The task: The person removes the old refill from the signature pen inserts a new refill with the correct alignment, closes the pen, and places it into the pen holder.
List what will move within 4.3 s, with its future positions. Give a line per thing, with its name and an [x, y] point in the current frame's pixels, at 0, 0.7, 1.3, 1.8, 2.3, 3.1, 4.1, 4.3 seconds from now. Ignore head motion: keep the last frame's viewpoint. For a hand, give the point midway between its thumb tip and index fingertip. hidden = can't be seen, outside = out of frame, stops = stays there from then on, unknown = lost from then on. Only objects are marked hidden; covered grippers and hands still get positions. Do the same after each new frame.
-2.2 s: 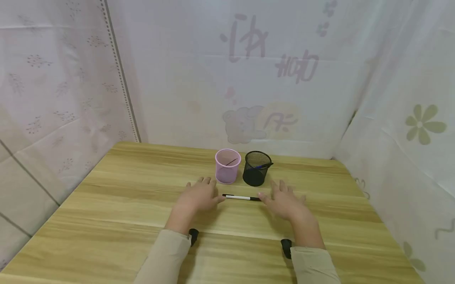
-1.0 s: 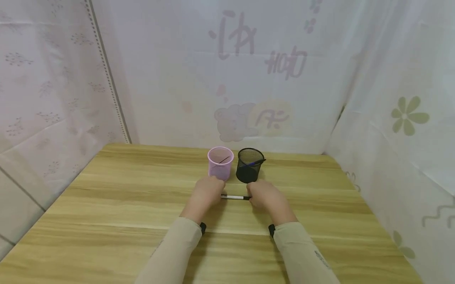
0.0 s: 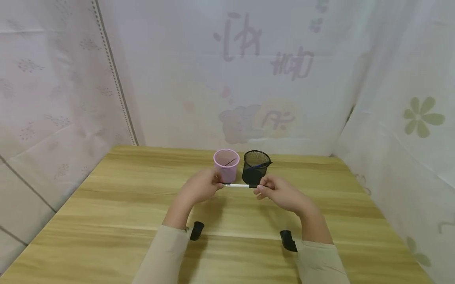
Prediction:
white pen barrel with black end: [236, 185] [232, 176] [230, 173] stops
black pen grip section: [254, 186] [255, 178] [253, 174] [253, 176] [250, 175] [249, 177] [252, 177] [253, 178]
left hand: [231, 185] [230, 173] stops
right hand: [266, 188] [269, 182] [266, 176] [264, 179] [262, 178] [259, 179] [268, 179] [268, 179]

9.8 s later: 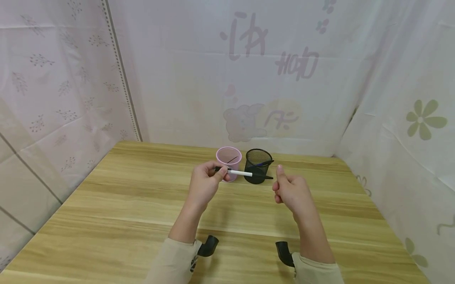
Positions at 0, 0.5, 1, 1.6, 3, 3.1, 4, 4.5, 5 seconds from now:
right hand: [282, 179] [280, 180] [278, 181] [275, 180] [274, 182] [274, 183] stops

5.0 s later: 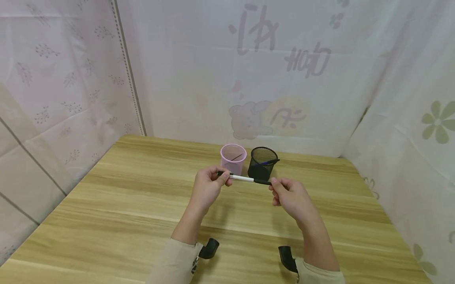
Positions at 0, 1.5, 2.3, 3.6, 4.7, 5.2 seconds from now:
right hand: [278, 185] [276, 190] [273, 193] stops

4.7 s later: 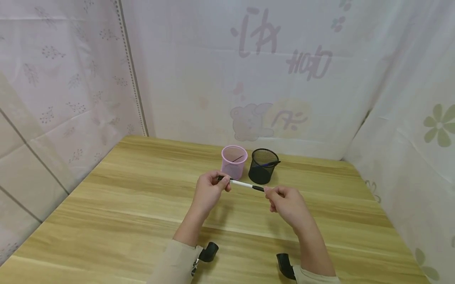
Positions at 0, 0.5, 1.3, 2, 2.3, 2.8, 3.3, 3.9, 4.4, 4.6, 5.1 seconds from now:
white pen barrel with black end: [235, 182] [234, 183] [226, 181] [229, 183] [229, 183] [230, 179] [231, 175] [229, 175] [224, 172] [221, 172] [214, 170]
black pen grip section: [259, 189] [258, 190] [249, 190] [251, 191] [253, 190] [255, 186] [257, 182] [257, 181] [262, 179] [264, 180] [268, 180]
left hand: [238, 180] [237, 181] [230, 178] [233, 180] [233, 179] [234, 176] [234, 173] [232, 171] [226, 170] [224, 170] [217, 168]
right hand: [274, 195] [272, 196] [262, 197] [266, 197] [266, 195] [268, 191] [268, 182] [271, 181] [277, 179] [279, 179] [284, 179]

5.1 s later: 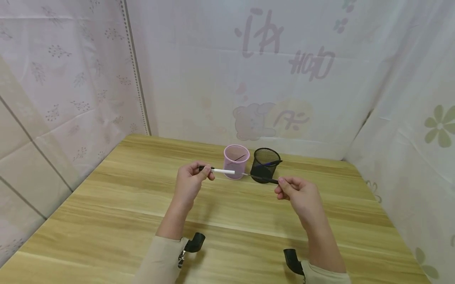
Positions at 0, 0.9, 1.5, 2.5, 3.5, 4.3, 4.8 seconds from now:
white pen barrel with black end: [217, 170] [223, 197] [224, 203] stops
black pen grip section: [270, 181] [272, 183] [271, 184] [270, 182] [282, 182] stops
left hand: [220, 168] [227, 195] [225, 201] [252, 179] [241, 172] [242, 183] [247, 180]
right hand: [286, 181] [287, 183] [286, 184] [284, 183] [298, 181] [300, 184] [299, 185]

